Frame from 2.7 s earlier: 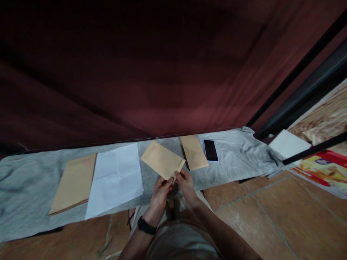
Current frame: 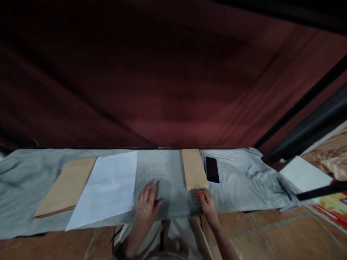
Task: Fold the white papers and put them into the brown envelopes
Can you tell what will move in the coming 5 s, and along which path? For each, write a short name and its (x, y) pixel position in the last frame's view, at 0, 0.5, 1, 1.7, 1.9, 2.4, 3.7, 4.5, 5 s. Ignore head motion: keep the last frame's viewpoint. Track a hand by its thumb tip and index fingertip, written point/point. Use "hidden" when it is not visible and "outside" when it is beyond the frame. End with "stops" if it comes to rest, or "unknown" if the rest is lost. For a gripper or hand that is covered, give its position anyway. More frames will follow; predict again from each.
white paper sheet: (109, 186) (109, 186) (111, 184) (149, 183) (156, 186) (157, 180) stops
left hand: (159, 199)/(156, 186) (121, 216)/(119, 202) (111, 219)/(123, 204) (150, 215)/(163, 200) (161, 218)/(171, 205) (140, 212)/(153, 197) (156, 166)/(152, 158) (156, 196)/(160, 182) (150, 214)/(150, 196)
right hand: (200, 190)/(196, 195) (182, 194)/(179, 198) (182, 194)/(179, 198) (178, 189)/(172, 192) (173, 195)/(173, 192) (176, 186)/(175, 182) (157, 199)/(157, 187) (157, 192)/(157, 180) (171, 202)/(172, 188)

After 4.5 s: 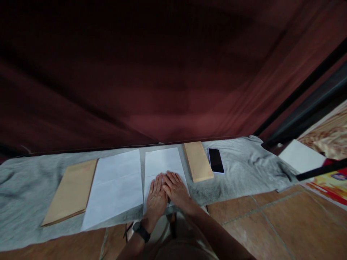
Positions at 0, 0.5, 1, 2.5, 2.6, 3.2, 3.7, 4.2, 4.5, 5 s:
left hand: (164, 191)/(166, 178) (160, 208)/(158, 192) unknown
right hand: (165, 187)/(163, 176) (179, 195)/(178, 182) (183, 203)/(178, 190) (183, 181)/(181, 181) (183, 180)/(181, 181) (183, 179)/(184, 172) (182, 179)/(182, 168) (175, 181)/(174, 171) (166, 183)/(166, 173) (169, 184)/(166, 174)

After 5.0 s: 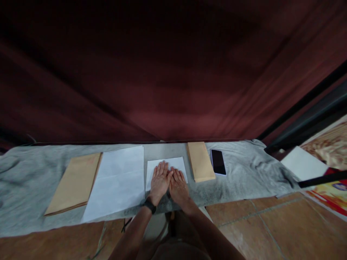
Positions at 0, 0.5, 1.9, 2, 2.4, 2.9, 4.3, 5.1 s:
white paper sheet: (166, 173) (166, 172) (166, 172) (165, 172) (162, 160) (168, 181) stops
left hand: (170, 173)/(168, 164) (161, 173)/(158, 164) unknown
right hand: (171, 182)/(168, 171) (169, 171)/(169, 163) (173, 180)/(174, 170) (173, 180)/(174, 170) (181, 176)/(181, 167) (186, 184)/(181, 177) (181, 199)/(173, 190) (182, 199)/(174, 191)

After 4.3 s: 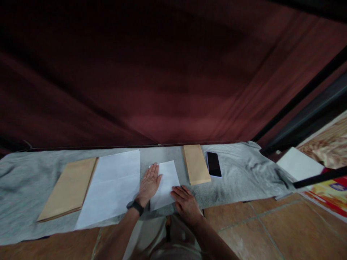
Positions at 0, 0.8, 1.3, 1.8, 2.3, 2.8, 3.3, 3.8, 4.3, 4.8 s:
left hand: (160, 176)/(159, 166) (158, 206)/(164, 193) (150, 208)/(156, 201) (151, 197)/(153, 198) (147, 202)/(160, 193) (156, 202)/(164, 194) (171, 214)/(176, 199) (171, 218)/(176, 203) (170, 214)/(169, 195) (170, 195)/(169, 180)
right hand: (176, 203)/(168, 194) (178, 203)/(169, 195) (179, 202)/(173, 199) (179, 191)/(176, 192) (174, 187)/(168, 182) (161, 185)/(157, 179) (159, 178)/(155, 172) (160, 179)/(157, 170) (172, 188)/(173, 176) (176, 190)/(176, 178)

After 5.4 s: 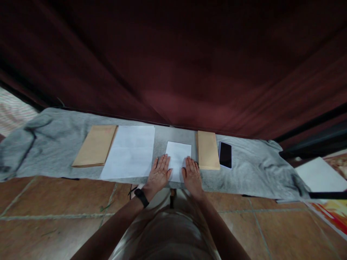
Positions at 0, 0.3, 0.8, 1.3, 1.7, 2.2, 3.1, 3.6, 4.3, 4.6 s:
left hand: (170, 170)/(170, 158) (170, 170)/(171, 158) (171, 170)/(171, 158) (170, 170)/(170, 158) (181, 171)/(182, 159) (173, 165)/(171, 153) (184, 156)/(183, 147) (169, 157)/(168, 147) (165, 179)/(168, 169) (161, 178)/(169, 170)
right hand: (184, 169)/(186, 158) (172, 180)/(173, 168) (182, 183)/(184, 170) (186, 182)/(187, 169) (178, 181)/(178, 171) (183, 181)/(184, 170) stops

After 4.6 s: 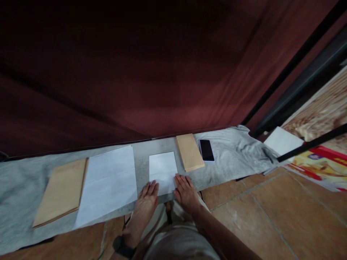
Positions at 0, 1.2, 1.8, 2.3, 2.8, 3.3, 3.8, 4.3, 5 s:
left hand: (152, 197)/(158, 185) (155, 194)/(162, 184) (155, 199)/(158, 188) (153, 191)/(154, 190) (150, 182)/(150, 185) (148, 176)/(150, 179) (149, 172)/(148, 172) stops
right hand: (175, 191)/(174, 179) (175, 193)/(174, 181) (179, 188)/(173, 186) unknown

